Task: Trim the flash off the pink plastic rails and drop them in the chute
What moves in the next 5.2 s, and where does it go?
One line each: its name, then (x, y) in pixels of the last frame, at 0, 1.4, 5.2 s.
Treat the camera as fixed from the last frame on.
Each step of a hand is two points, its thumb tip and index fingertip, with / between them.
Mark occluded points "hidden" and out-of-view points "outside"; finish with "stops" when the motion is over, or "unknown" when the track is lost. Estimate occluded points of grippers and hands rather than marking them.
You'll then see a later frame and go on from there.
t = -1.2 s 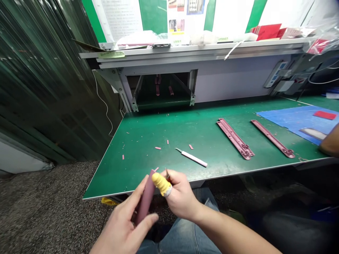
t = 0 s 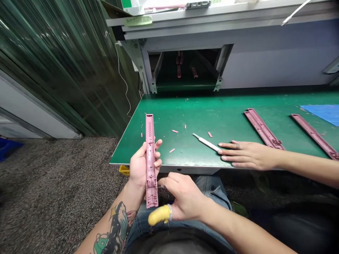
pink plastic rail: (151, 161) (162, 158) (262, 136)
red-handled trimming knife: (162, 186) (167, 190) hidden
left hand: (148, 143)/(156, 138) (172, 144)/(168, 135) (170, 126)/(167, 121)
right hand: (152, 221)/(160, 192) (170, 195)/(165, 186) (195, 76)/(198, 75)

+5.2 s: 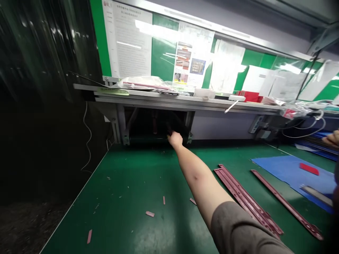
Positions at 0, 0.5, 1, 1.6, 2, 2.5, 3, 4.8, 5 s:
pink plastic rail: (170, 131) (170, 168) outside outside hidden hidden hidden hidden hidden
left hand: (142, 217)/(138, 205) outside/(124, 243) outside outside outside unknown

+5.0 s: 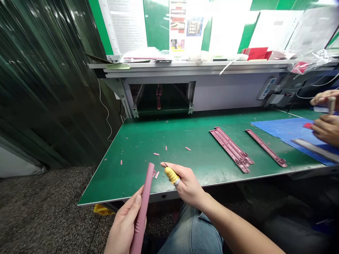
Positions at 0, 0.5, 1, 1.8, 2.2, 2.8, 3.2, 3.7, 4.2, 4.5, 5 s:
pink plastic rail: (142, 210) (143, 217) (126, 208) (139, 224) (130, 199) (130, 207) (136, 216) (140, 217) (139, 215) (138, 217) (115, 208)
red-handled trimming knife: (169, 169) (162, 173) (160, 176) (157, 180) (161, 194) (168, 218) (156, 175) (160, 171) (160, 169) (156, 177) (160, 207)
left hand: (142, 195)/(146, 186) (146, 197)/(148, 187) (134, 173)/(135, 165) (147, 182)/(146, 171) (133, 164)/(133, 155) (135, 168)/(135, 160) (144, 183)/(144, 171) (144, 198)/(147, 184) (143, 198)/(146, 186) (143, 199)/(146, 187) (102, 176)/(113, 162)
right hand: (168, 174)/(160, 167) (161, 177)/(164, 179) (145, 226)/(150, 217) (146, 204)/(155, 198) (151, 243)/(156, 237) (162, 223)/(161, 231) (149, 183)/(154, 173) (150, 184)/(160, 176) (148, 185)/(157, 171) (151, 187)/(160, 185) (156, 212)/(150, 201)

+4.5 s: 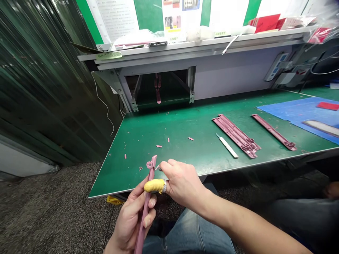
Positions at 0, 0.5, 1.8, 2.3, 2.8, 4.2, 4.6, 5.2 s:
pink plastic rail: (146, 206) (121, 199) (55, 216) (41, 218) (119, 189) (95, 230) (126, 221) (142, 188)
red-handled trimming knife: (160, 168) (166, 196) (155, 207) (159, 197) (174, 196) (162, 195) (162, 188) (168, 199)
left hand: (149, 189)/(151, 178) (106, 170)/(115, 156) (74, 230)/(70, 181) (24, 235)/(40, 184) (133, 187)/(127, 165) (137, 218)/(144, 191) (144, 215)/(147, 187) (134, 166)/(139, 159)
right hand: (156, 177)/(164, 175) (163, 200)/(156, 190) (160, 211)/(153, 207) (163, 198)/(157, 194) (153, 205)/(152, 203) (165, 189)/(168, 196) (161, 185)/(168, 191) (150, 230)/(153, 182)

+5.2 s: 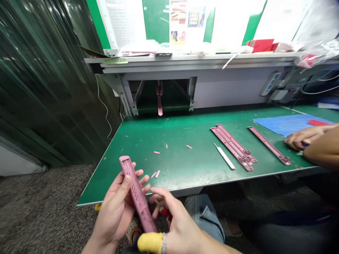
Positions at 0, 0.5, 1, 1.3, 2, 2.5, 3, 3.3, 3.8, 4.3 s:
pink plastic rail: (138, 198) (235, 143) (239, 143) stops
pink plastic rail: (160, 105) (160, 105) (157, 106) (152, 114) (146, 192) (131, 201) (128, 212) (121, 209) (95, 208) (138, 210)
red-handled trimming knife: (164, 212) (165, 143) (165, 119) (168, 127) (171, 180) (176, 180) (164, 195) (167, 191) (165, 189) (161, 171)
left hand: (131, 173)/(136, 165) (141, 176)/(142, 169) (140, 175)/(141, 169) (137, 174)/(136, 167) (160, 198)/(163, 201) (127, 209)/(139, 197) (125, 219)/(135, 205) (118, 218)/(121, 203) (109, 215)/(110, 206) (142, 190)/(145, 188)
right hand: (143, 247)/(150, 191) (230, 143)/(234, 139) (157, 115)/(159, 116) (157, 121)/(157, 123) (151, 180)/(151, 191) (172, 181)/(162, 176) (160, 203)/(151, 186) (159, 196)/(148, 183) (161, 190)/(151, 183) (154, 179)/(154, 177)

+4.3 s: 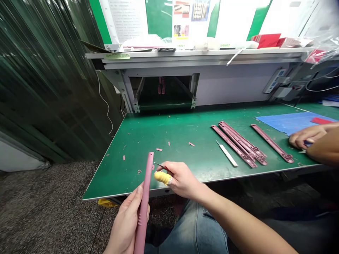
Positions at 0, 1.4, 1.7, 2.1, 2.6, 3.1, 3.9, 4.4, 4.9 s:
pink plastic rail: (144, 205) (143, 205) (144, 207) (145, 209) (145, 213) (127, 199) (148, 205) stops
red-handled trimming knife: (164, 168) (160, 177) (174, 144) (161, 162) (153, 187) (159, 186) (159, 165) (157, 167) (159, 168)
left hand: (146, 186)/(148, 184) (146, 172)/(149, 165) unknown
right hand: (158, 176)/(157, 174) (162, 181)/(157, 175) (176, 148)/(171, 143) (157, 173)/(159, 166) (151, 199)/(158, 195) (160, 192)/(153, 196) (152, 170)/(148, 170) (155, 173)/(149, 173) (156, 172)/(154, 168)

